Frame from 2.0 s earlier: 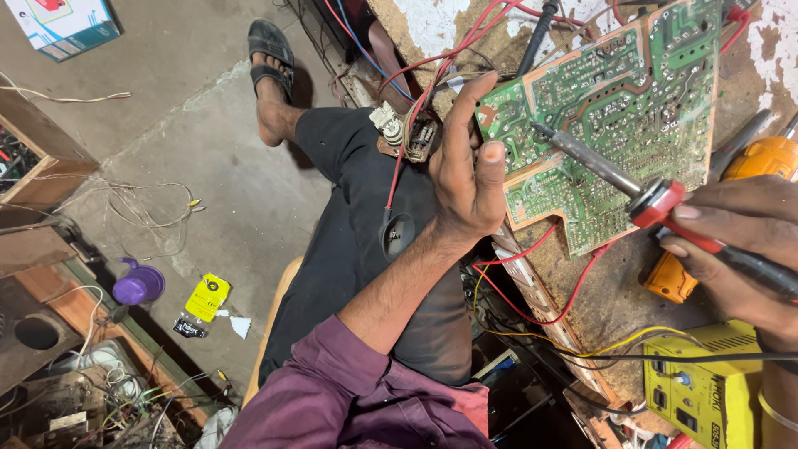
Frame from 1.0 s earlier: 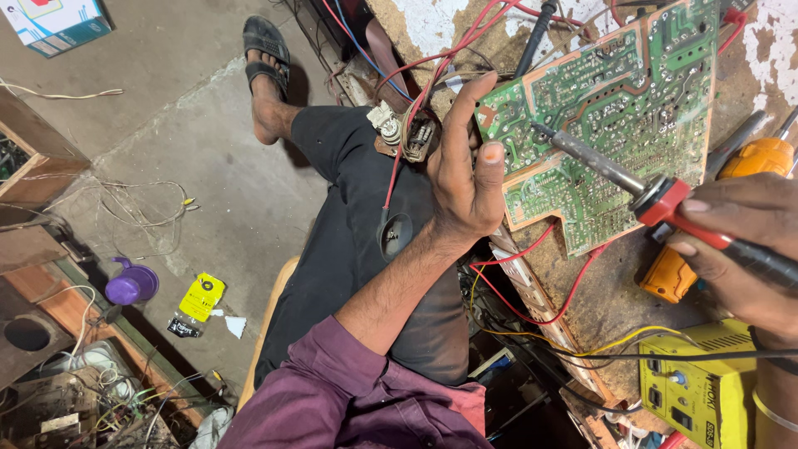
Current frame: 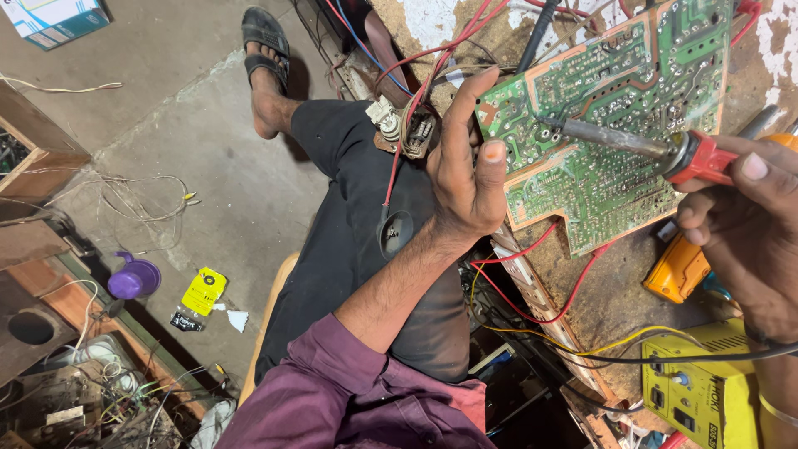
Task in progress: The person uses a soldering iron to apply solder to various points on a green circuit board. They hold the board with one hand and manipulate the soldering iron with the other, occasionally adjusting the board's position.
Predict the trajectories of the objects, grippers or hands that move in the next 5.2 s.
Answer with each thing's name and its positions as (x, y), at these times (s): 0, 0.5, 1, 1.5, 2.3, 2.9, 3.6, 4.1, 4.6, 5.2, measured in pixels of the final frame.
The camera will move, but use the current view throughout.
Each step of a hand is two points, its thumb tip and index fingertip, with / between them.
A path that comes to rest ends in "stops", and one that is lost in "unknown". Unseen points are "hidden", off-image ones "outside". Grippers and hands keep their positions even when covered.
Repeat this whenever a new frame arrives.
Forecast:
green circuit board: (614, 120) (612, 121) (607, 126) (607, 126) (620, 132) (600, 141) (607, 142) (615, 141) stops
red and black soldering iron: (702, 160) (702, 159) (695, 164) (676, 189) (687, 196) (700, 214) (695, 210) (692, 210) (667, 201) (661, 202)
left hand: (487, 148)/(477, 83) (493, 142)/(484, 75) (494, 145)/(483, 76) (492, 151)/(477, 84) (499, 158)/(484, 78) (492, 143)/(474, 77) (492, 145)/(478, 73) (492, 154)/(477, 86) (495, 149)/(483, 83) (486, 152)/(476, 85)
right hand: (754, 171)/(712, 174) (752, 171)/(704, 174) (735, 176)/(695, 174) (706, 226)/(712, 204) (703, 235)/(696, 194) (705, 258)/(711, 213) (697, 254)/(706, 209) (704, 258)/(713, 212) (687, 245)/(695, 203) (681, 249)/(694, 209)

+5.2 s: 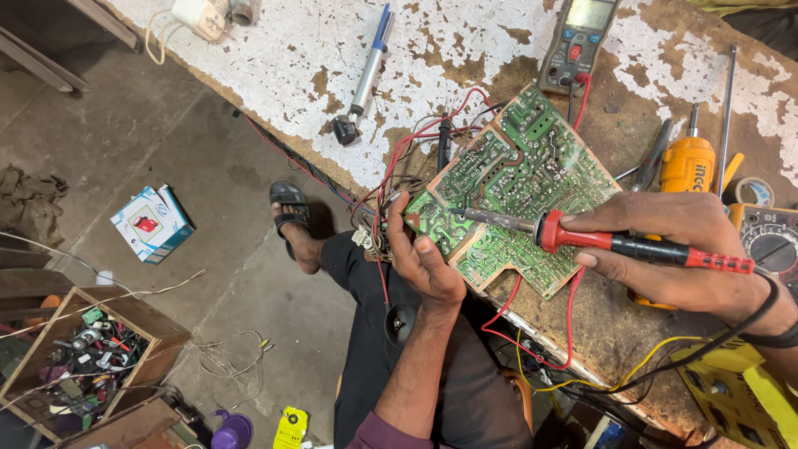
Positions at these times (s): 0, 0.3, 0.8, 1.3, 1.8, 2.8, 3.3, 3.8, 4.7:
green circuit board: (516, 195) (514, 194) (514, 197) (507, 198) (507, 201) stops
red and black soldering iron: (555, 232) (588, 203) (588, 208) (547, 217) (551, 213) (563, 200) stops
right hand: (590, 262)/(579, 229) (609, 219)/(611, 189) (614, 233)/(614, 198) (583, 248)/(571, 212) (579, 240)/(572, 206) (584, 228)/(579, 191) (585, 226)/(581, 187) (585, 227)/(581, 189) (587, 233)/(582, 190)

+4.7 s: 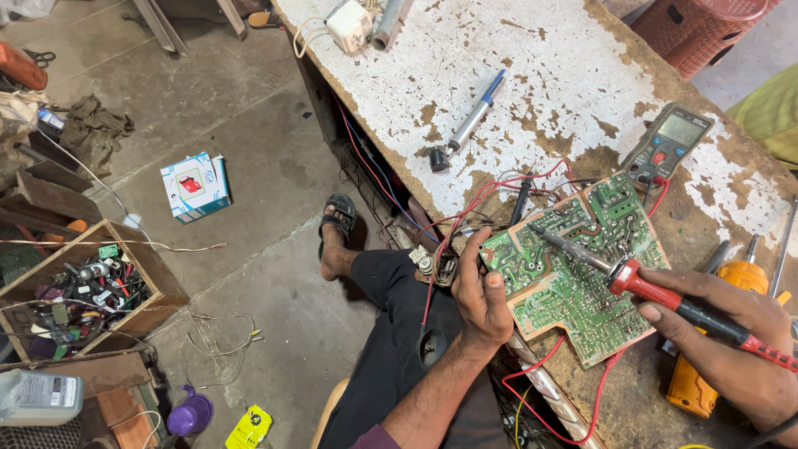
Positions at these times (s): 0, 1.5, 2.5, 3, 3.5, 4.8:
red and black soldering iron: (628, 277) (618, 292) (620, 293) (621, 294) (620, 296) (664, 294)
left hand: (489, 275)/(484, 231) (492, 273)/(477, 230) (494, 276)/(484, 235) (496, 276)/(484, 235) (494, 276)/(483, 237) (494, 257)/(481, 221)
right hand: (645, 314)/(648, 273) (636, 325)/(638, 294) (636, 335)/(637, 295) (637, 331)/(640, 292) (637, 332)/(641, 294) (673, 331)/(676, 301)

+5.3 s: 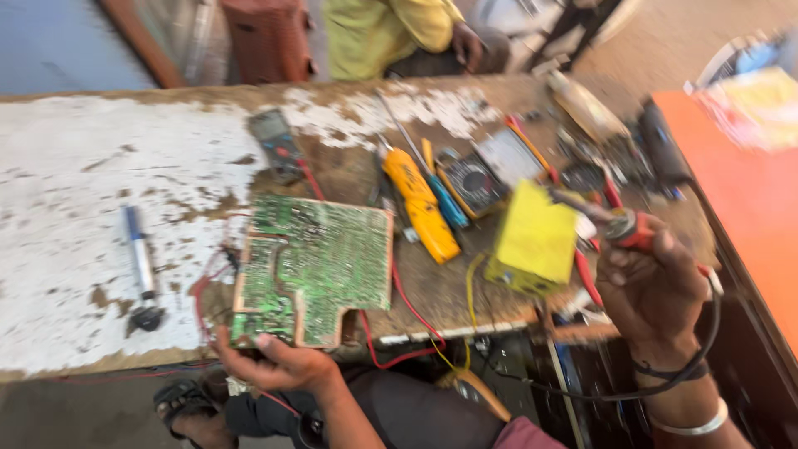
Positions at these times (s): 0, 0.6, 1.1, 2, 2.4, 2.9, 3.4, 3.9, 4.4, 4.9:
green circuit board: (314, 268) (307, 263) (297, 266) (306, 274) (304, 267) (312, 265) (304, 282) (288, 274) (291, 273) (299, 268)
red and black soldering iron: (636, 231) (766, 295) (723, 281) (716, 281) (691, 266) (647, 230) (406, 148) (385, 179) (371, 202) (332, 258)
left hand: (259, 338)/(225, 328) (253, 332)/(217, 319) (243, 337)/(209, 324) (249, 340)/(213, 328) (248, 340)/(214, 331) (251, 334)/(217, 323) (254, 344)/(221, 332) (255, 351)/(226, 337) (259, 352)/(231, 337) (268, 346)/(241, 332)
right hand: (670, 243)/(631, 230) (775, 317)/(789, 307) (727, 290)/(731, 281) (715, 284)/(716, 273) (700, 275)/(708, 268) (677, 229)/(662, 232) (424, 124)/(403, 141) (391, 148)/(387, 171) (380, 179)/(383, 190) (354, 265)/(345, 244)

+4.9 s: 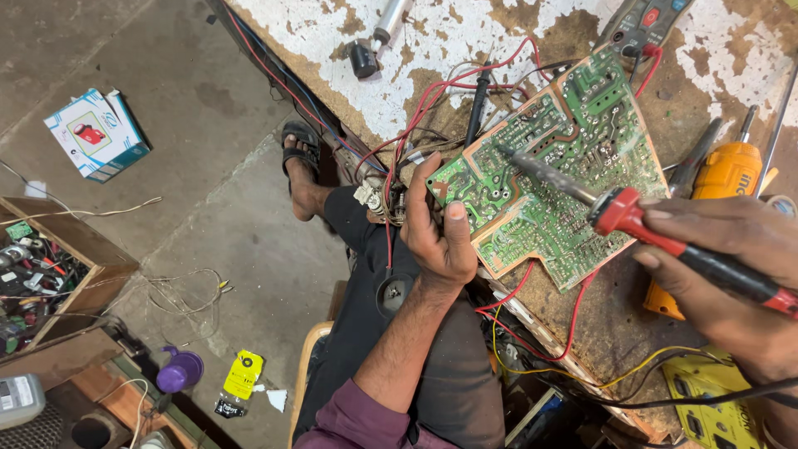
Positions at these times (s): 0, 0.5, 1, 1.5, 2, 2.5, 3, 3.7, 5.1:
red and black soldering iron: (621, 213) (605, 211) (615, 201) (616, 203) (614, 209) (611, 209) (616, 190) (612, 212) (618, 208)
right hand: (637, 249)/(660, 222) (620, 254)/(641, 222) (631, 239)/(653, 215) (638, 241)/(654, 216) (632, 247)/(651, 224) (624, 247)/(645, 224) (640, 222)/(657, 199) (626, 251)/(653, 231) (632, 242)/(655, 222)

